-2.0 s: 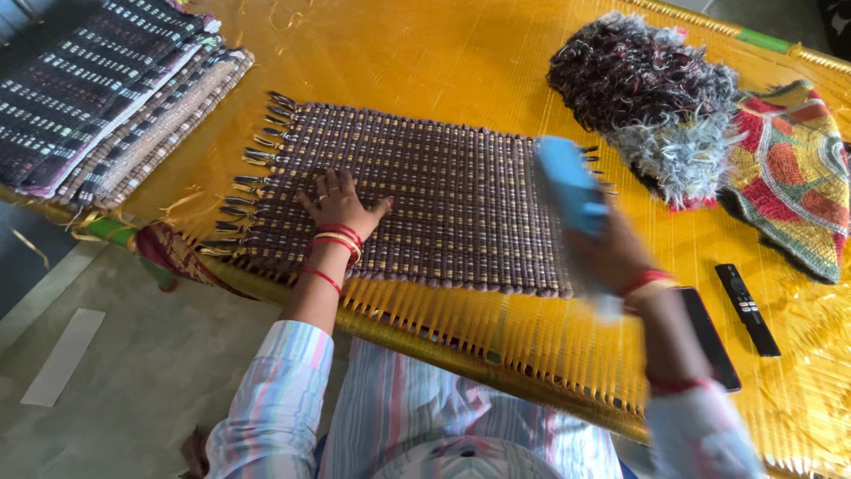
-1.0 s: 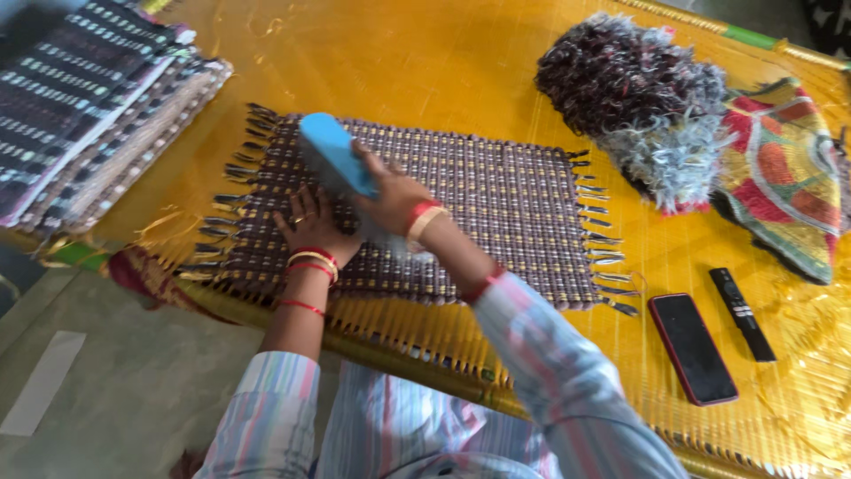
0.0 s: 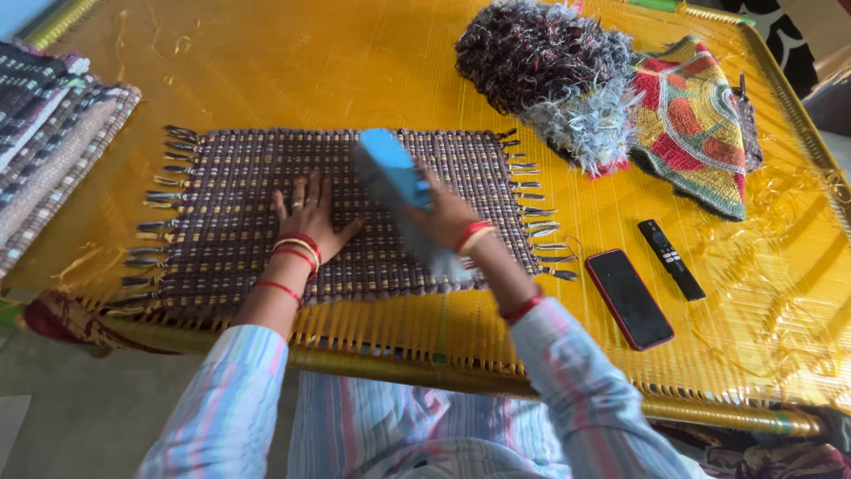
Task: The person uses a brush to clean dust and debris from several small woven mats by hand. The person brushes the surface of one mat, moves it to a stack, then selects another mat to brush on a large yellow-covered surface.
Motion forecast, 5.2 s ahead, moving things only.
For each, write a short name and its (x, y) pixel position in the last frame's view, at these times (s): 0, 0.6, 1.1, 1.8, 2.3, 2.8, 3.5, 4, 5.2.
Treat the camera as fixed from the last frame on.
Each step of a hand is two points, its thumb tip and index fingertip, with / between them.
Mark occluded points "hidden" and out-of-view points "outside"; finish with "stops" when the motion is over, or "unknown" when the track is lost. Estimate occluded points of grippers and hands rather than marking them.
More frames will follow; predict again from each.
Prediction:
blue brush with grey bristles: (403, 197) (436, 189) (556, 199) (537, 237) (447, 271) (459, 229) (483, 179) (531, 189) (587, 192)
left hand: (361, 224)/(322, 177) (368, 213)/(330, 169) (363, 211)/(326, 168) (333, 194)/(322, 165) (329, 194)/(324, 166) (330, 193)/(324, 167) stops
right hand: (406, 210)/(419, 159) (434, 205)/(454, 164) (545, 203)/(575, 159) (534, 258)/(550, 202) (471, 311)/(465, 250) (475, 273)/(484, 217) (486, 208)/(496, 169) (533, 198)/(557, 155) (575, 195)/(606, 151)

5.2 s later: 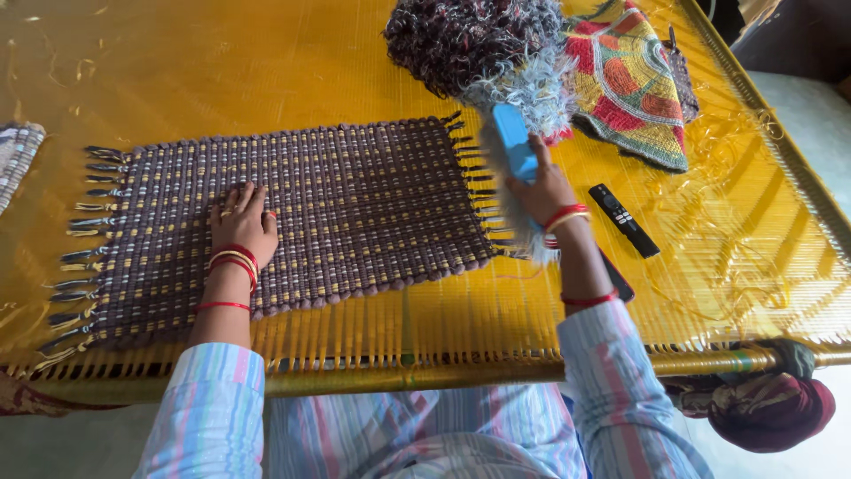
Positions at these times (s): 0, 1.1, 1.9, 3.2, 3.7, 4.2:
blue brush with grey bristles: (520, 176) (571, 122) (513, 160) (478, 191) stops
brown woven mat with tassels: (293, 221) (287, 218) (247, 223) (198, 243) (238, 225) (305, 215)
left hand: (267, 212)/(259, 185) (469, 185)/(464, 172) (206, 160)/(223, 164) (105, 231)/(96, 189) (141, 229)/(132, 203) (207, 191)/(185, 185)
right hand: (509, 180)/(532, 132) (568, 141)/(609, 101) (517, 166)/(541, 125) (287, 220)/(292, 198) (321, 210)/(323, 183) (383, 185)/(390, 179)

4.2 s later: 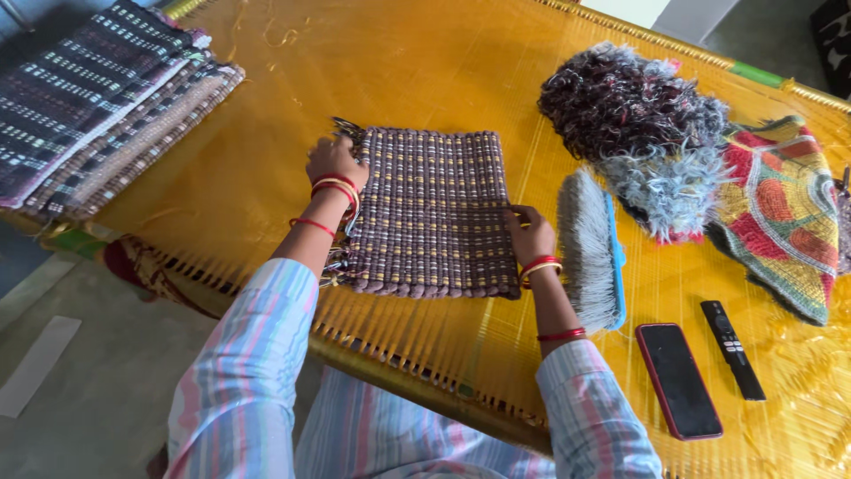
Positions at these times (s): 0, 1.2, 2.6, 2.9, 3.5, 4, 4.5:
left hand: (364, 163)/(349, 153) (376, 147)/(362, 150) (397, 125)/(390, 120) (394, 123)/(393, 122) (395, 128)/(393, 128) (403, 128)/(395, 112) (449, 234)/(428, 190)

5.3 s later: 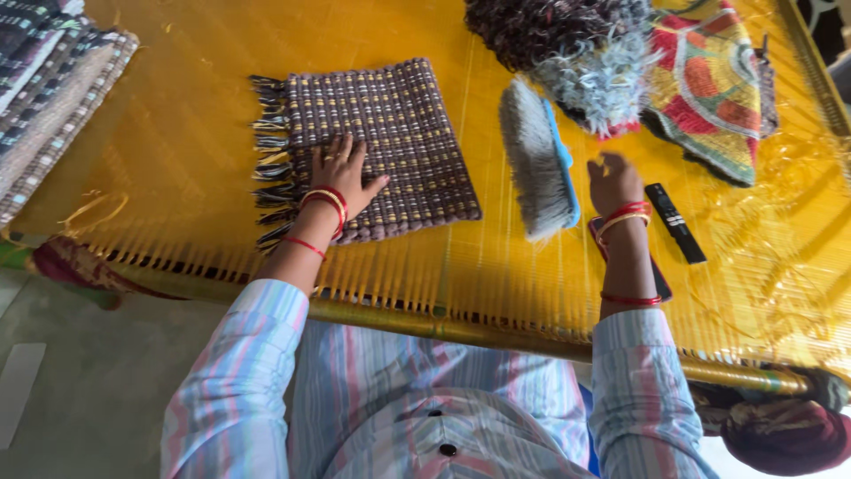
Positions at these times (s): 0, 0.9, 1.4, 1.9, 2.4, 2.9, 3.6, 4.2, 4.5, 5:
blue brush with grey bristles: (540, 160) (517, 149) (521, 110) (407, 153) (408, 141) (401, 144) (424, 137) (251, 103) (448, 121) (301, 104)
left hand: (385, 178)/(361, 142) (408, 196)/(388, 160) (365, 179)/(335, 145) (388, 126)/(357, 116) (420, 127)/(387, 111) (407, 129)/(378, 117) (423, 119)/(397, 107) (275, 93)/(246, 77) (453, 106)/(434, 93) (305, 81)/(269, 66)
right hand: (590, 161)/(602, 154) (535, 139)/(541, 154) (524, 120)/(574, 97) (420, 150)/(438, 119) (455, 169)/(457, 150) (453, 166)/(448, 145) (451, 166)/(450, 148) (449, 165)/(445, 144) (455, 180)/(457, 154) (452, 162)/(448, 144)

